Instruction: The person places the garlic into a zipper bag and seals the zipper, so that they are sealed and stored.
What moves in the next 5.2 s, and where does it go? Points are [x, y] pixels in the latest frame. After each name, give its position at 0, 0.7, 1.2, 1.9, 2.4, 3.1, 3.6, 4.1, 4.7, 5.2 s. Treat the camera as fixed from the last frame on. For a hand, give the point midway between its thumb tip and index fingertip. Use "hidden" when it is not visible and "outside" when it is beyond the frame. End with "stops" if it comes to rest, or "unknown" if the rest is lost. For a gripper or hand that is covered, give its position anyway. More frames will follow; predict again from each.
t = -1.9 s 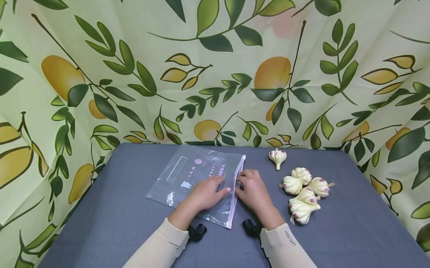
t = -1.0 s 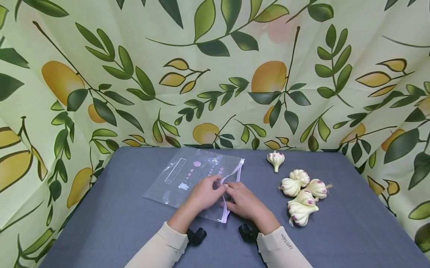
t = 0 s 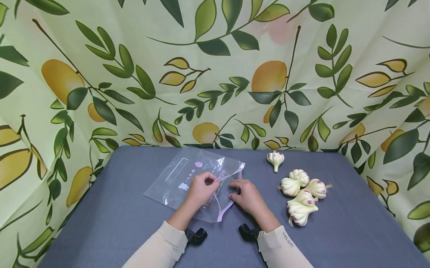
white garlic bulb with purple marks: [290, 187] [290, 187] [290, 187] [290, 187] [286, 187] [279, 187] [272, 188] [267, 187] [269, 188] [266, 188]
right hand: [231, 192] [237, 184] [268, 169] [290, 175] [285, 177] [280, 187] [271, 188] stops

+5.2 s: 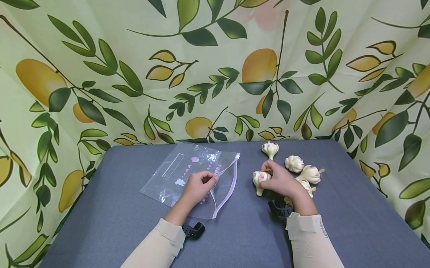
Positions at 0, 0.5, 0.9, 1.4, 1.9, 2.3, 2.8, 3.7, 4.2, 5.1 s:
white garlic bulb with purple marks: [261, 180] [260, 184] [257, 176] [241, 177] [231, 177] [229, 180] [225, 181] [194, 178] [181, 182] [175, 182]
left hand: [219, 180] [219, 180] [220, 180] [220, 180] [220, 178] [222, 177] stops
right hand: [264, 179] [259, 183] [253, 177] [243, 176] [232, 178] [230, 181] [226, 184] [213, 176] [205, 179] [234, 185]

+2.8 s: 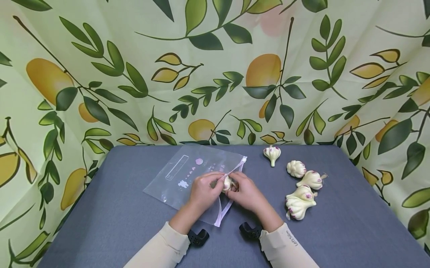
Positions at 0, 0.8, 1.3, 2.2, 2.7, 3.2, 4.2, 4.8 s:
white garlic bulb with purple marks: [226, 183] [195, 180] [182, 183] [177, 183] stops
white garlic bulb with purple marks: [297, 208] [297, 208] [297, 208] [297, 208] [297, 208] [296, 207] [270, 199] [270, 196]
right hand: [228, 186] [214, 178] [206, 181] [236, 188] [296, 187] [301, 202] [270, 199] [270, 194]

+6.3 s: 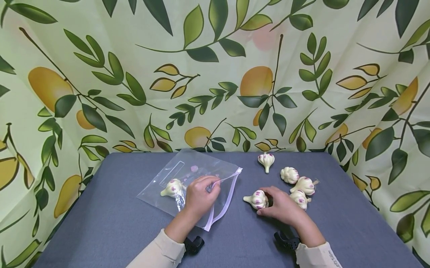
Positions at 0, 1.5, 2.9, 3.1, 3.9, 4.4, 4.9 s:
white garlic bulb with purple marks: [258, 199] [223, 198] [182, 186] stops
right hand: [261, 203] [226, 201] [204, 182] [203, 184] [235, 185] [293, 165] [290, 169]

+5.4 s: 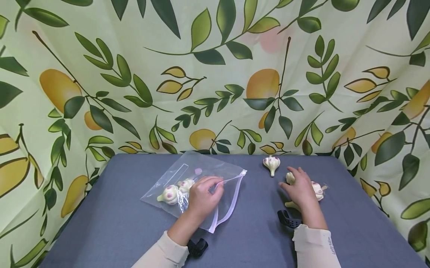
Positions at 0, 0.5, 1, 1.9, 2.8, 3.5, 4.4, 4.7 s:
white garlic bulb with purple marks: [291, 178] [282, 180] [271, 184] [267, 183] [269, 182] [271, 181] [267, 185] [265, 181]
right hand: [288, 176] [283, 180] [271, 185] [272, 183] [275, 174] [270, 181] [269, 184] [267, 181]

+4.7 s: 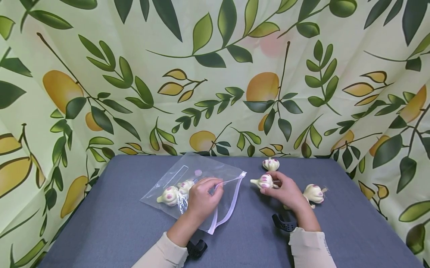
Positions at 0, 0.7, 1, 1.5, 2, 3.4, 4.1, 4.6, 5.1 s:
white garlic bulb with purple marks: [265, 182] [251, 190] [245, 192] [236, 193] [230, 194] [190, 205] stops
right hand: [267, 183] [254, 192] [248, 194] [236, 194] [227, 196] [213, 201] [228, 200] [251, 179] [271, 155]

